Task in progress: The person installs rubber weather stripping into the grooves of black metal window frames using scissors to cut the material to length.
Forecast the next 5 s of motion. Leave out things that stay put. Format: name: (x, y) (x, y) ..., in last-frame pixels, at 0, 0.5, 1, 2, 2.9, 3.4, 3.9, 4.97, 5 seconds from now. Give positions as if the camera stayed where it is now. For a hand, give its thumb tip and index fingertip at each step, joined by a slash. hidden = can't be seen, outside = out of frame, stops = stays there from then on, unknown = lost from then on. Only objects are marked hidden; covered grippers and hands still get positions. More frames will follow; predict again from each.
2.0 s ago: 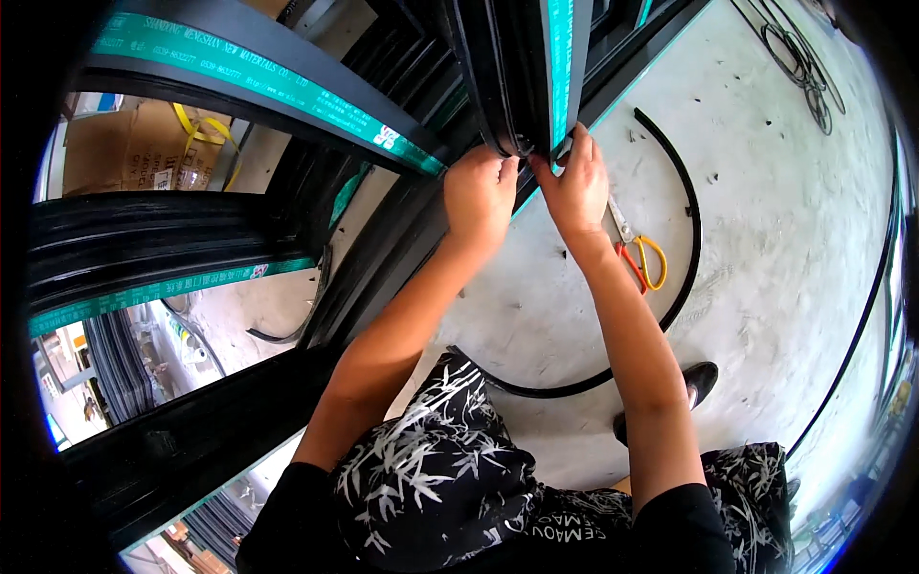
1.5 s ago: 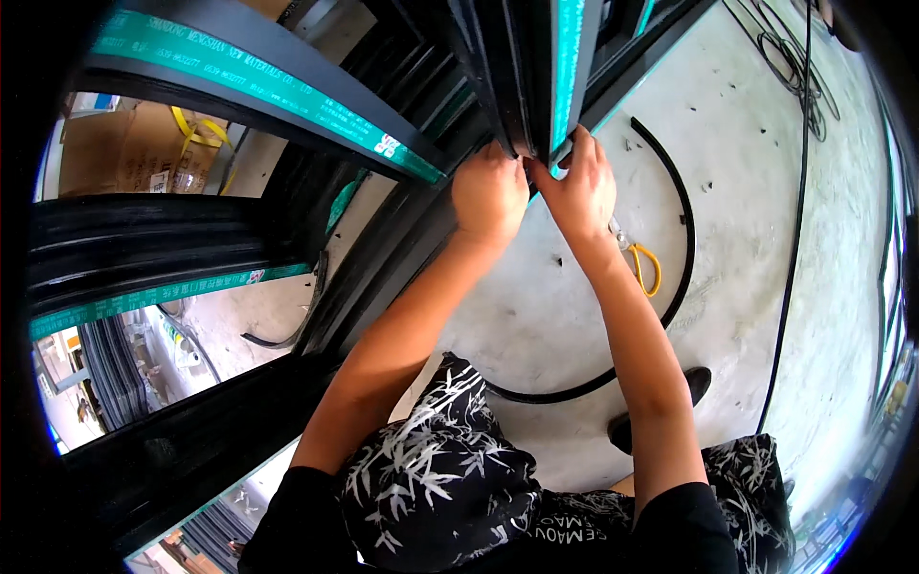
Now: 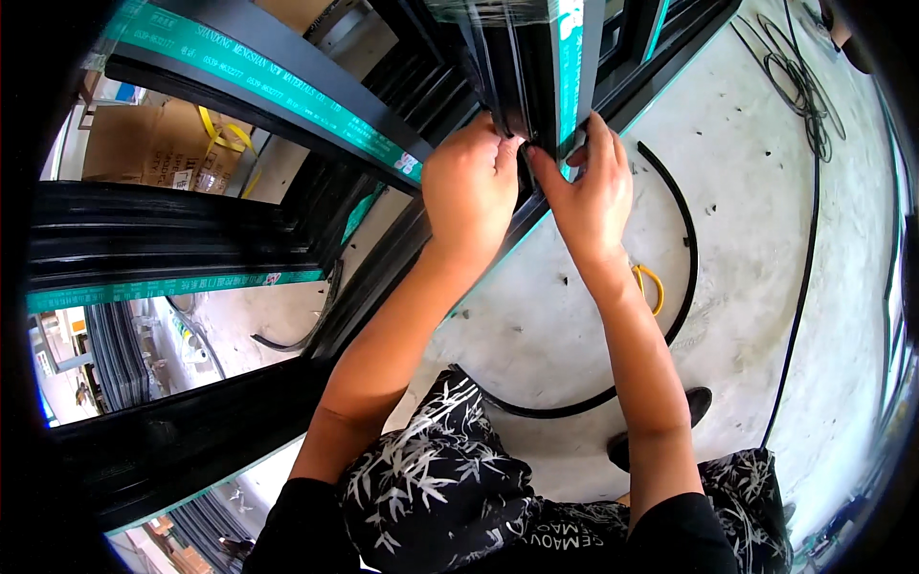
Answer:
left hand: (519, 137)/(514, 136) (521, 134)/(514, 121) (517, 112)/(503, 115) (513, 89)/(482, 108) (501, 48)/(477, 49) (498, 64)/(475, 56) (514, 58)/(485, 60) (489, 58)/(469, 69) (489, 64)/(467, 74)
right hand: (537, 156)/(587, 118) (538, 143)/(590, 104) (535, 133)/(594, 90) (530, 114)/(600, 59) (523, 98)/(603, 43) (527, 88)/(598, 41) (528, 97)/(593, 43) (515, 100)/(609, 29) (513, 104)/(618, 24)

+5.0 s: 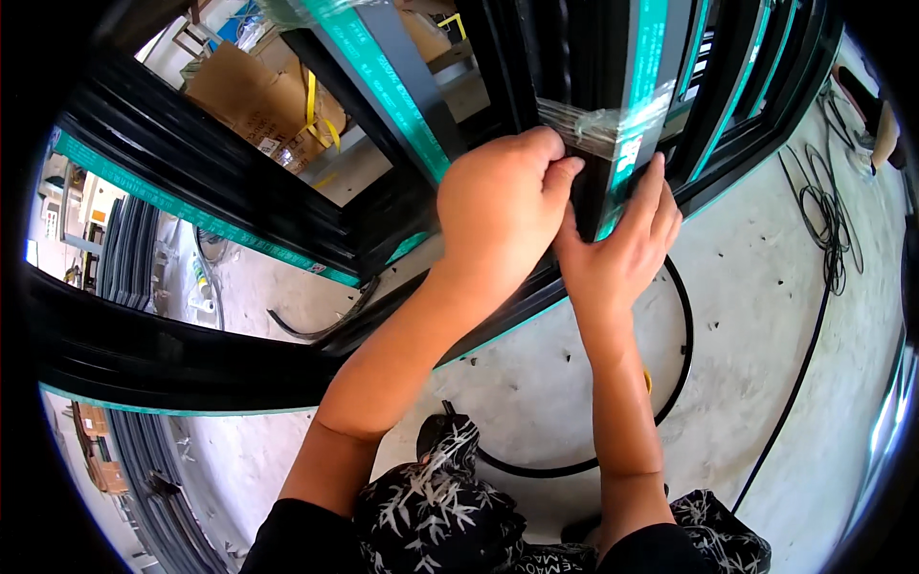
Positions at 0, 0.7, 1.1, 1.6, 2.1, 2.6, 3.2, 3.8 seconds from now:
left hand: (564, 162)/(546, 165) (481, 239)/(479, 243) (480, 254)/(479, 252) (474, 233)/(476, 232) (581, 100)/(551, 51) (599, 112)/(600, 85) (602, 75)/(600, 65) (590, 123)/(585, 106)
right hand: (572, 196)/(662, 154) (580, 155)/(679, 128) (584, 152)/(683, 127) (591, 135)/(687, 115) (599, 148)/(680, 115) (602, 151)/(675, 115) (600, 141)/(677, 110) (589, 190)/(659, 166)

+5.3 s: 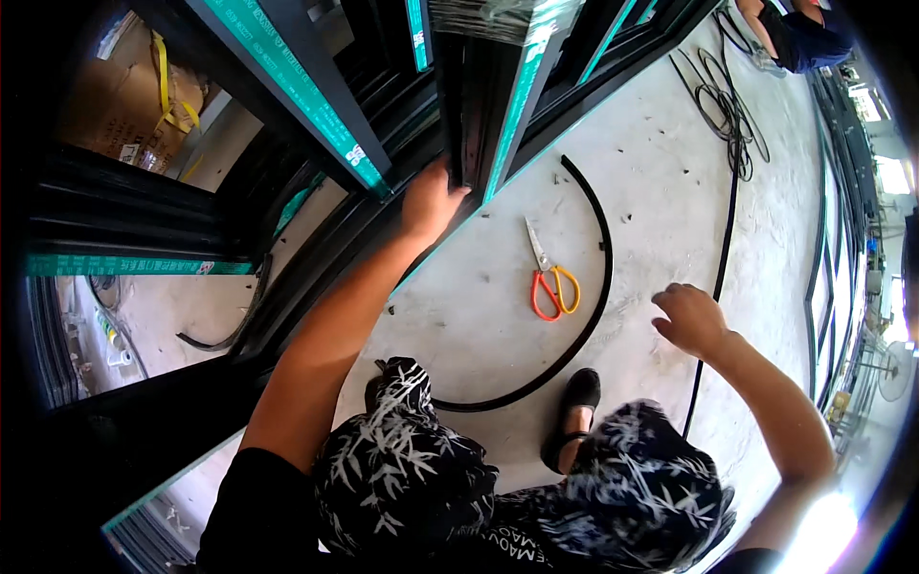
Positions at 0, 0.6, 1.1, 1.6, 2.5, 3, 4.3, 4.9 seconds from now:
short black rubber weather strip: (576, 349) (592, 312) (575, 355) (546, 426) (470, 349) (517, 329) (454, 401) (323, 447)
left hand: (467, 189)/(458, 161) (503, 365)/(498, 346) (470, 426)/(458, 420) (325, 412)/(313, 379) (360, 441)/(371, 437) (403, 413)/(422, 406) (275, 441)/(280, 428) (177, 476)/(173, 470)
right hand: (659, 320)/(662, 308) (597, 213)/(600, 208) (569, 229)/(564, 217) (422, 350)/(421, 346) (448, 312)/(457, 310) (493, 329)/(488, 341) (515, 342)/(508, 360) (340, 410)/(327, 388)

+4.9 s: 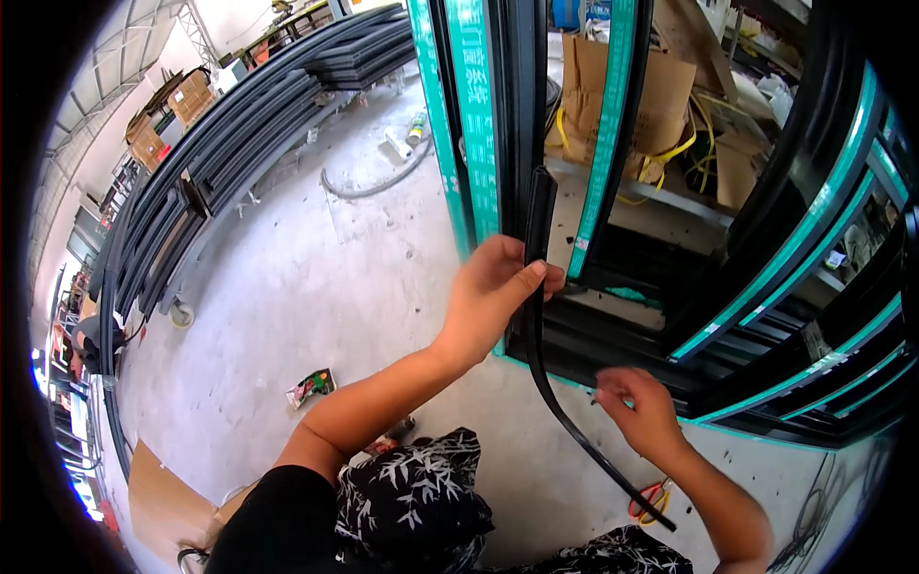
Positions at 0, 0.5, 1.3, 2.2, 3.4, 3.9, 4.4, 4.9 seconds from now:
short black rubber weather strip: (546, 390) (551, 186) outside outside outside outside outside outside
left hand: (536, 263)/(527, 256) outside unknown
right hand: (600, 394)/(602, 379) (572, 99)/(538, 121) outside outside outside unknown

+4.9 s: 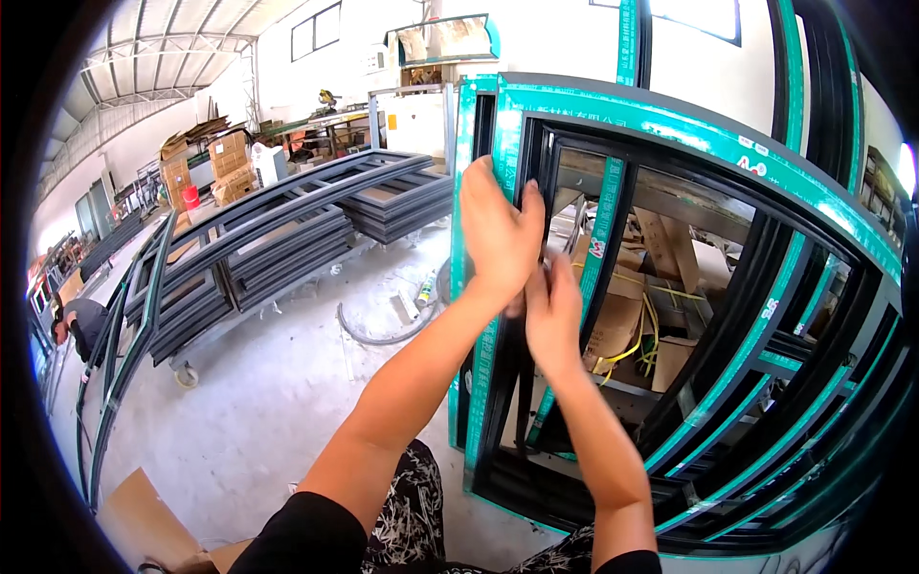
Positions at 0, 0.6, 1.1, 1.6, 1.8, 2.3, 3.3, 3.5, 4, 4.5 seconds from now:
short black rubber weather strip: (527, 366) (515, 355) (519, 345) (519, 340) (519, 341) (519, 340) (521, 355) (521, 353) (522, 346) (524, 340)
left hand: (530, 183)/(493, 164) (535, 225)/(491, 180) (542, 163)/(498, 133) (532, 213)/(493, 183) (523, 279)/(491, 253) (529, 229)/(495, 229) (524, 285)/(484, 260) (507, 331)/(479, 309) (504, 356)/(477, 337) (513, 353)/(479, 324)
right hand: (536, 264)/(529, 264) (528, 321)/(514, 345) (528, 320)/(515, 344) (531, 318)/(515, 345) (533, 319)/(514, 342) (531, 321)/(514, 344) (512, 379)/(505, 389) stops

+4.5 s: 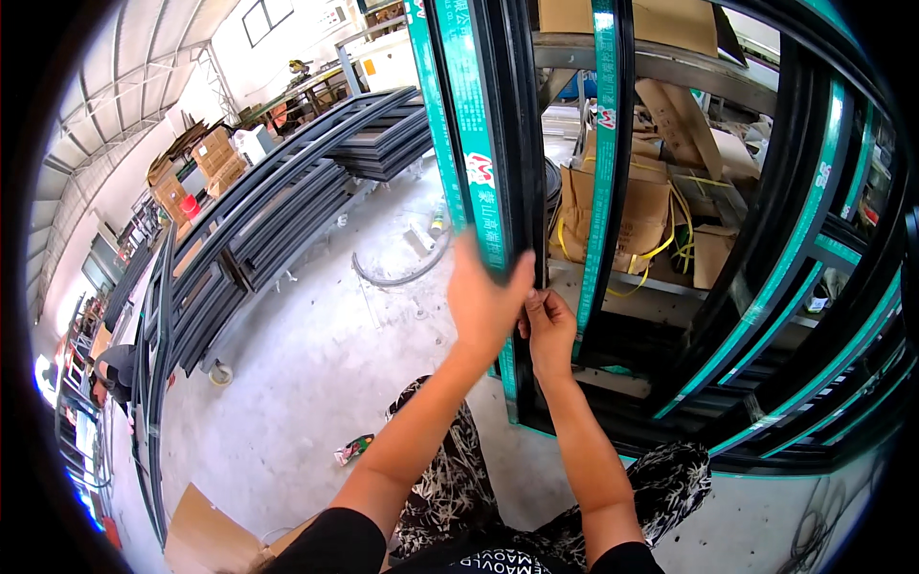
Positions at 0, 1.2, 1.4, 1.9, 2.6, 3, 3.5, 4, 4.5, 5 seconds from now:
short black rubber weather strip: (534, 237) (488, 240) (484, 255) (484, 260) (480, 263) (483, 274) (476, 285) (477, 295) (474, 295) (489, 306)
left hand: (523, 254)/(475, 227) (499, 274)/(472, 273) (502, 304)/(477, 294) (501, 303)/(481, 295) (501, 314)/(473, 309) (506, 327)/(482, 316) (496, 331)/(477, 324) (504, 342)/(481, 331) (507, 353)/(480, 338) (506, 362)/(476, 347)
right hand: (531, 289)/(523, 305) (509, 346)/(523, 358) (512, 339)/(525, 354) (513, 333)/(524, 348) (514, 331)/(523, 348) (514, 331)/(523, 348) (513, 364)/(520, 357) (517, 379)/(527, 367) stops

